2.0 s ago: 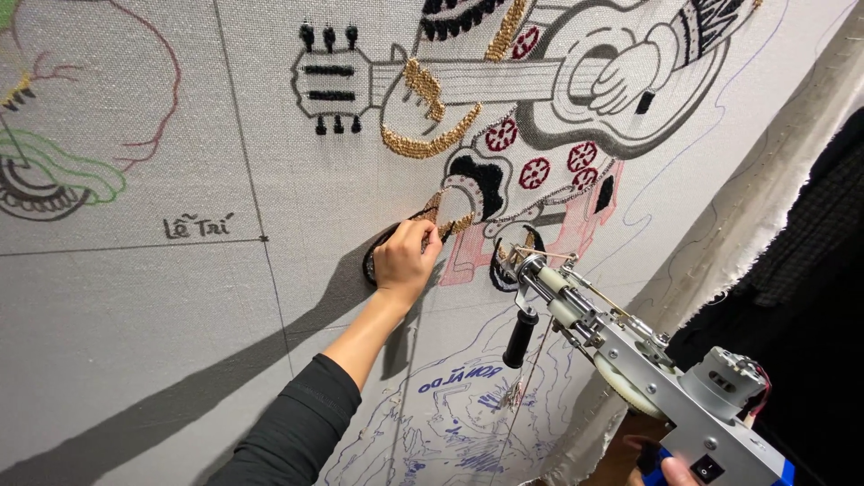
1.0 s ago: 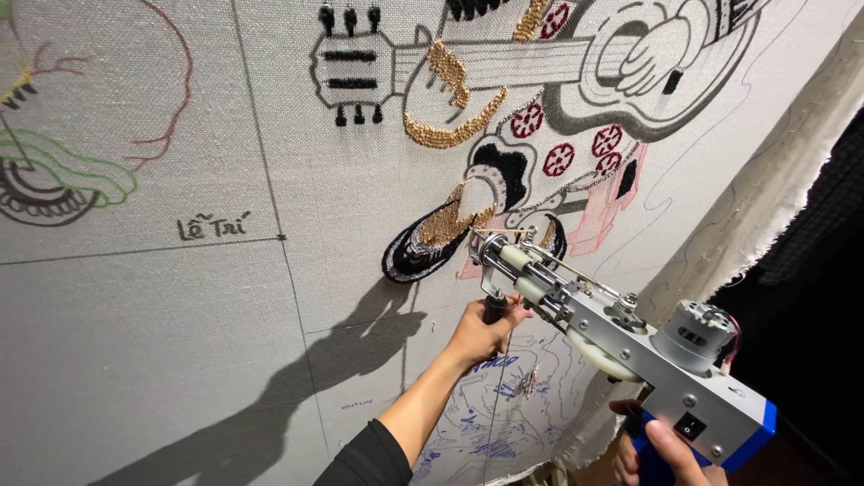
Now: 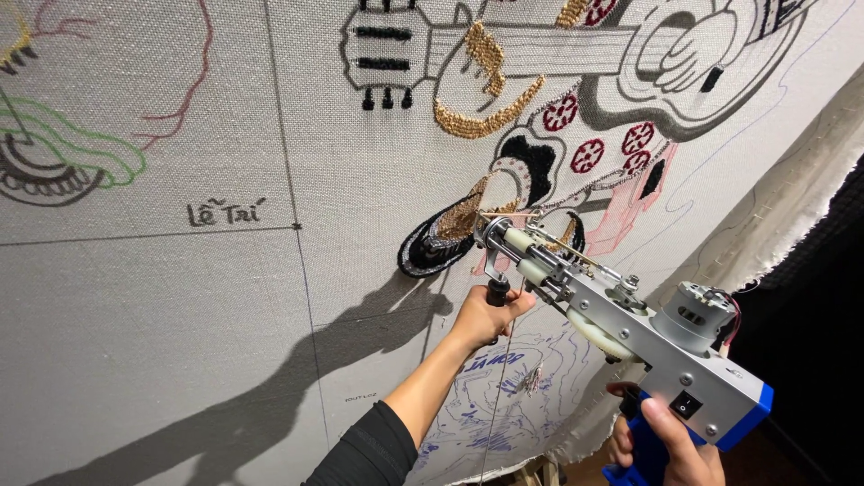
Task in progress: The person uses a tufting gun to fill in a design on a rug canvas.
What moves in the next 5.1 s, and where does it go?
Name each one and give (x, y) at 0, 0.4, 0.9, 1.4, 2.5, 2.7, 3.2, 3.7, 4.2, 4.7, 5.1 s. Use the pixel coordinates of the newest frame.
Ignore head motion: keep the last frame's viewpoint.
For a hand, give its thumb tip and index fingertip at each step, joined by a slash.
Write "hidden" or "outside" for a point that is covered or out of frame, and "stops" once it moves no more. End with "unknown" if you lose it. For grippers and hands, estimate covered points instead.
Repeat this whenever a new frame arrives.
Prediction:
silver and blue tufting gun: (645, 343) (597, 325) (567, 318) (577, 317) (684, 356) (676, 358) (674, 361) (673, 360) (666, 361) (663, 362) (657, 363)
left hand: (532, 300)/(525, 306) (514, 277)/(507, 281) (498, 268)/(491, 263) (505, 265)/(496, 269) (495, 228)/(479, 218) (487, 215)/(476, 211) (484, 229)/(474, 230) (479, 214)/(474, 219) (487, 255)/(477, 262) (481, 228)/(476, 228) (481, 261)/(471, 256)
right hand: (647, 399)/(620, 389) (586, 381)/(585, 371) (548, 368)/(549, 365) (559, 362)/(556, 358) (696, 425)/(646, 398) (691, 423)/(642, 400) (689, 426)/(641, 402) (688, 427)/(640, 405) (681, 429)/(637, 409) (673, 433)/(634, 410) (664, 434)/(646, 403)

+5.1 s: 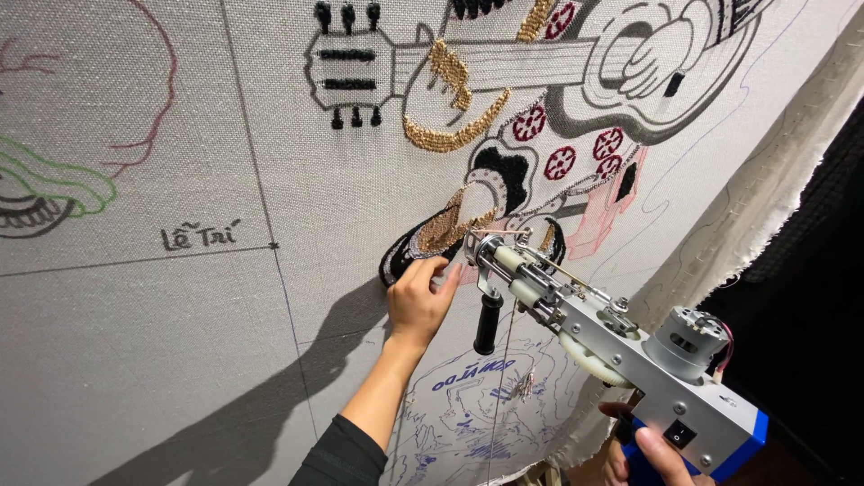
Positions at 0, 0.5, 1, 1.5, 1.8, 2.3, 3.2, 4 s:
silver and blue tufting gun: (632, 362) (636, 359) (635, 363) (639, 370) (638, 367) (628, 353) (625, 353) (582, 334)
left hand: (458, 269)/(448, 265) (450, 242)/(446, 246) (458, 306)/(435, 294) (448, 311)/(440, 309) (476, 325)/(478, 306) (518, 322)/(515, 311) (518, 318)/(515, 311) (496, 296)/(493, 290)
right hand: (640, 431)/(624, 402) (642, 428)/(620, 405) (639, 432)/(614, 413) (646, 437)/(617, 415) (645, 435)/(616, 415) (631, 415)/(606, 402) (631, 410)/(617, 392) (578, 384)/(580, 369)

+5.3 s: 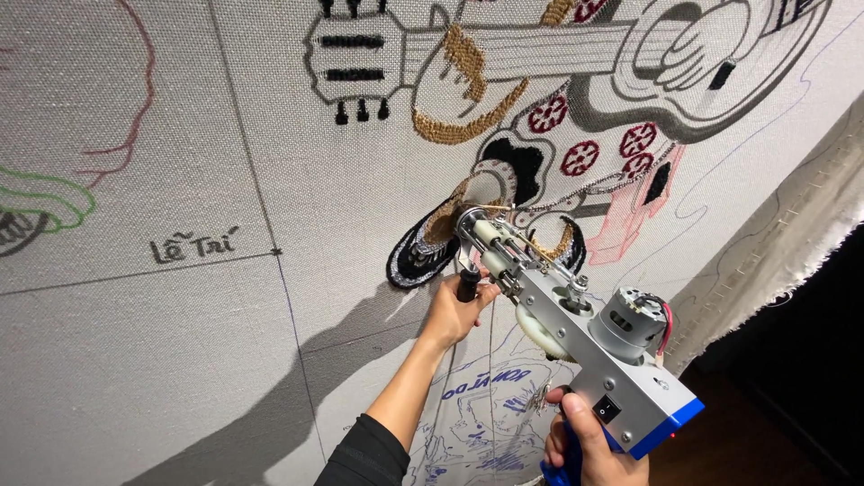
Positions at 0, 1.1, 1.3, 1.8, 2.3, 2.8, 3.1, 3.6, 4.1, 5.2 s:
silver and blue tufting gun: (583, 344) (597, 343) (596, 340) (607, 337) (642, 357) (722, 402) (702, 394) (686, 397) (664, 392) (588, 361)
left hand: (499, 289)/(488, 279) (506, 276)/(495, 268) (505, 274)/(494, 262) (511, 271)/(501, 263) (524, 292)/(521, 277) (579, 326)/(581, 328) (528, 287)/(541, 281) (491, 270)/(504, 277) (522, 333)/(534, 321) (506, 307)/(498, 295)
right hand: (567, 396)/(569, 388) (582, 395)/(589, 380) (584, 396)/(593, 378) (594, 396)/(592, 393) (634, 423)/(603, 401) (730, 472)/(670, 419) (723, 472)/(663, 427) (699, 469)/(655, 437) (671, 466)/(646, 439) (572, 426)/(573, 412)

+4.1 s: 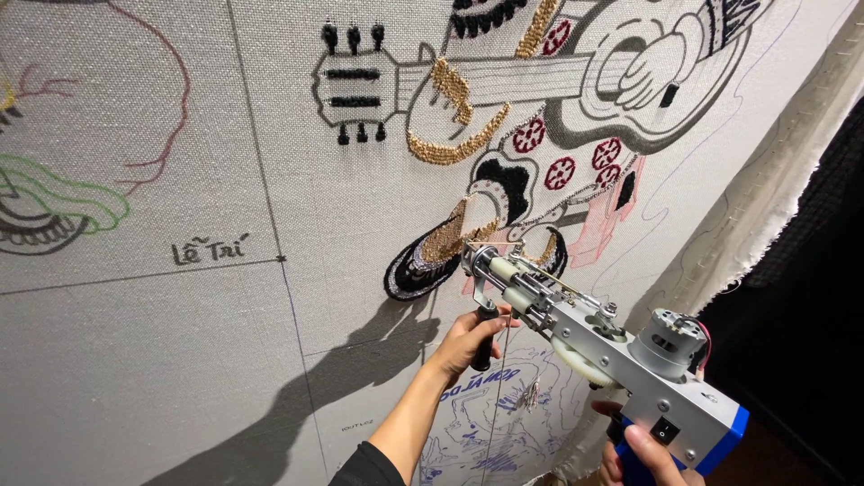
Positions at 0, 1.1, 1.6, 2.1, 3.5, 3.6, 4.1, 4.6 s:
silver and blue tufting gun: (622, 363) (557, 341) (558, 334) (567, 325) (640, 340) (653, 361) (652, 373) (420, 361)
left hand: (499, 320)/(510, 310) (485, 299)/(478, 290) (476, 285)/(473, 278) (481, 273)/(479, 275) (523, 293)/(522, 285) (534, 304)/(536, 303) (509, 324)/(516, 325) (346, 394)/(358, 395)
right hand: (628, 423)/(611, 408) (542, 394)/(544, 385) (541, 384)/(538, 388) (552, 375)/(544, 380) (641, 403)/(601, 382) (658, 409)/(612, 388) (682, 443)/(626, 417) (495, 280)/(486, 286)

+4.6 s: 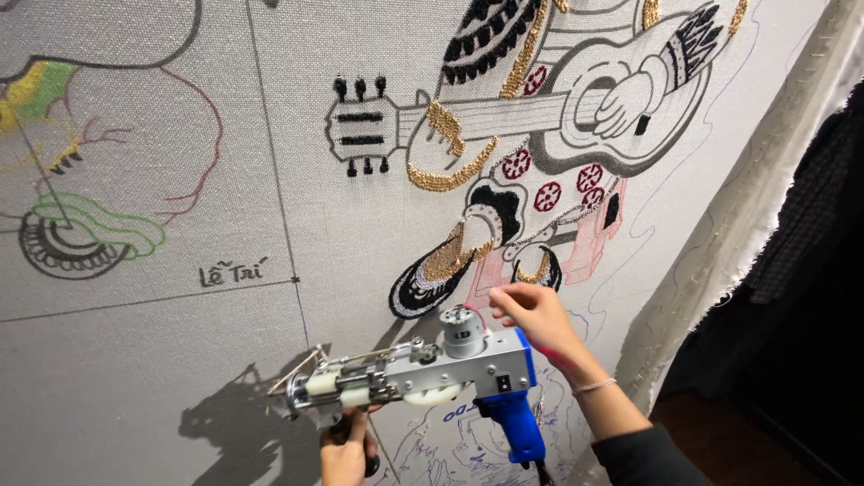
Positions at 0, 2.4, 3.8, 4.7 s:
silver and blue tufting gun: (432, 377) outside (560, 349) (628, 354)
left hand: (362, 409)/(374, 411) outside (449, 353)/(455, 354) (536, 325)/(529, 322)
right hand: (499, 292)/(492, 299) (688, 269)/(642, 272) (609, 399)/(577, 408) (636, 398)/(624, 404)

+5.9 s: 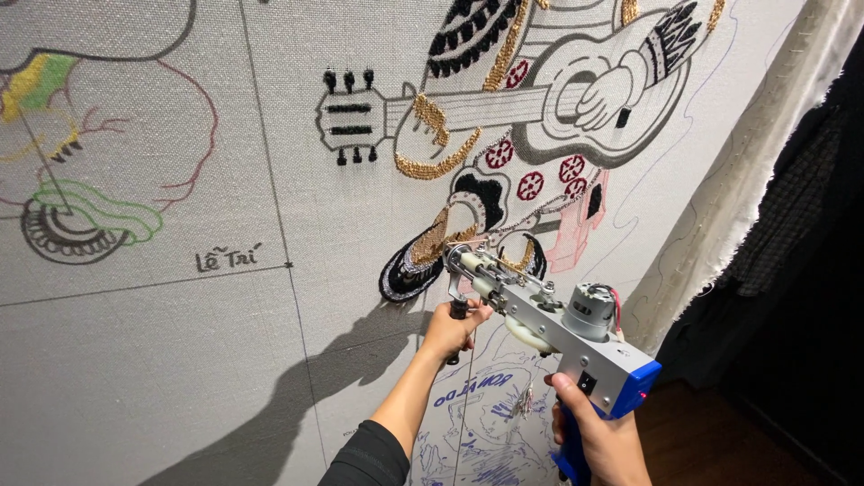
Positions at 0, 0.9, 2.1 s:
silver and blue tufting gun: (562, 335) (521, 328) (526, 313)
left hand: (489, 310)/(484, 311) (458, 289)/(456, 292) (460, 271)/(456, 284)
right hand: (557, 379)/(559, 381) (508, 363)/(513, 364) (509, 346)/(510, 356)

